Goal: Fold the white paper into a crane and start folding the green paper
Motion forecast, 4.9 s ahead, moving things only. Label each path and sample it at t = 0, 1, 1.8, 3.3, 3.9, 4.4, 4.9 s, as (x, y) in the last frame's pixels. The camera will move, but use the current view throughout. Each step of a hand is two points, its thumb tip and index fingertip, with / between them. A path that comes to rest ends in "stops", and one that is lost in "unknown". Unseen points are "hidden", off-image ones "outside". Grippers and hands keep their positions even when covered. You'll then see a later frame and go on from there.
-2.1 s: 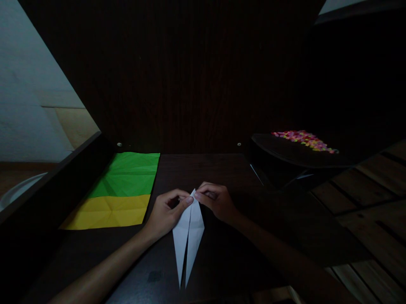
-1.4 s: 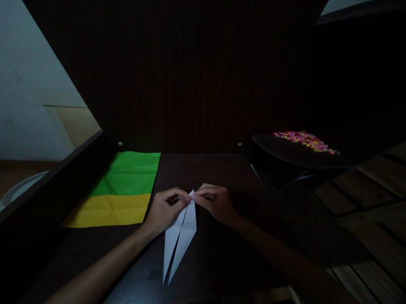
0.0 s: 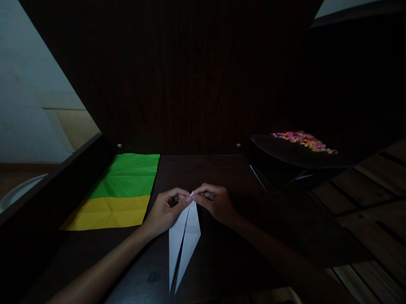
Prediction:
white folded origami paper: (185, 234) (181, 233) (177, 235) (190, 219) (193, 225) (192, 223) (190, 226)

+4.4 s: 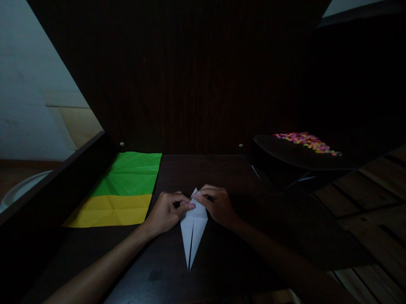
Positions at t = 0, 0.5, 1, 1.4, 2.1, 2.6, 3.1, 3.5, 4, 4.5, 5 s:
white folded origami paper: (193, 222) (191, 225) (191, 224) (190, 225) (188, 229) (191, 225) (192, 219) (191, 218) (194, 214) (195, 211) (195, 211)
left hand: (195, 205)/(194, 208) (194, 201)/(194, 205) (195, 203)/(194, 207) (194, 201)/(194, 203) (195, 199)/(198, 199) (194, 201)/(194, 203) (194, 204)/(193, 207) (193, 203)/(193, 209) (194, 203)/(190, 206) (190, 203)/(190, 203) (190, 205)/(194, 201)
right hand: (194, 195)/(194, 203) (195, 195)/(195, 203) (197, 193)/(196, 201) (196, 193)/(197, 197) (195, 195)/(193, 199) (198, 191)/(196, 196) (200, 189)/(198, 193) (198, 190)/(197, 194) (201, 187)/(199, 191) (196, 199)/(197, 183) (197, 201)/(195, 194)

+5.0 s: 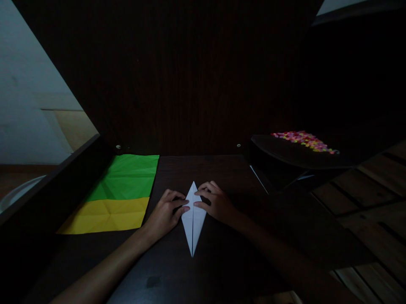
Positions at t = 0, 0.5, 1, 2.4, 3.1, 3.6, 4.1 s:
left hand: (188, 207)/(192, 203) (181, 205)/(189, 202) (185, 209)/(185, 205) (182, 209)/(186, 207) (170, 207)/(190, 204) (170, 205)/(190, 202) (189, 210)/(188, 204)
right hand: (195, 204)/(193, 196) (195, 204)/(188, 199) (193, 218)/(196, 179) (195, 211)/(190, 213) (194, 219)/(182, 221) (195, 219)/(183, 221) (200, 202)/(190, 203)

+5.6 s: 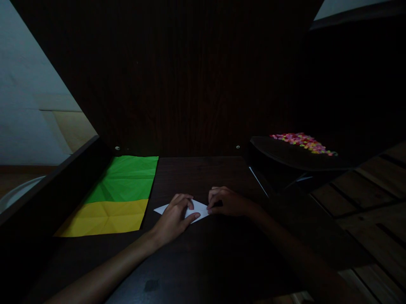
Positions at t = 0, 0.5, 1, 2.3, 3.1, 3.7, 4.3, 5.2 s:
left hand: (198, 215)/(195, 211) (201, 213)/(200, 214) (201, 212)/(200, 214) (191, 240)/(201, 212) (190, 248)/(202, 217) (189, 251)/(201, 221) (189, 211)/(193, 209) (189, 201)/(183, 203)
right hand: (208, 215)/(207, 213) (208, 213)/(209, 214) (206, 213)/(209, 214) (206, 215)/(211, 212) (202, 216)/(211, 213) (214, 209)/(215, 209) (197, 217)/(195, 210) (196, 201)/(198, 194)

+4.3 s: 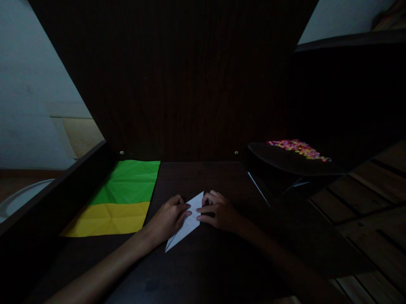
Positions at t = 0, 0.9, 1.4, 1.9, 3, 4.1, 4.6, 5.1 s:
white folded origami paper: (188, 219) (192, 207) (192, 208) (192, 214) (188, 206) (192, 190) stops
left hand: (190, 213)/(194, 212) (189, 204)/(184, 205) (191, 207)/(188, 198) (191, 204)/(192, 206) (170, 187)/(170, 193) (171, 188)/(167, 187) (170, 188)/(168, 188) (159, 182)/(168, 185)
right hand: (198, 220)/(195, 213) (197, 204)/(198, 197) (195, 201)/(197, 197) (194, 206)/(199, 212) (199, 216)/(199, 215) (214, 184)/(214, 185) (217, 182)/(215, 182) (217, 182)/(216, 182)

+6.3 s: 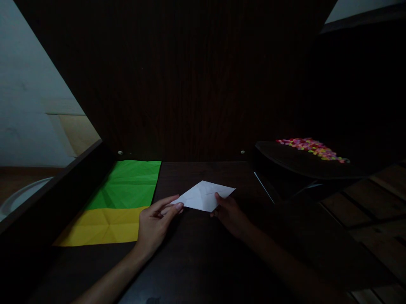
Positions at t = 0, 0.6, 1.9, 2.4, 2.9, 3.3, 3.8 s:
white folded origami paper: (204, 196) (211, 196) (209, 197) (210, 199) (210, 198) (208, 195) (199, 214)
left hand: (182, 206)/(179, 197) (187, 216)/(192, 213) (189, 219)/(189, 202) (190, 216)/(192, 205) (189, 213)/(191, 203) (194, 218)/(193, 212) (190, 211)/(189, 201)
right hand: (213, 194)/(211, 196) (212, 195)/(212, 197) (211, 195)/(211, 198) (210, 197)/(210, 200) (211, 196)/(210, 199) (215, 193)/(213, 196) (204, 208)/(202, 206)

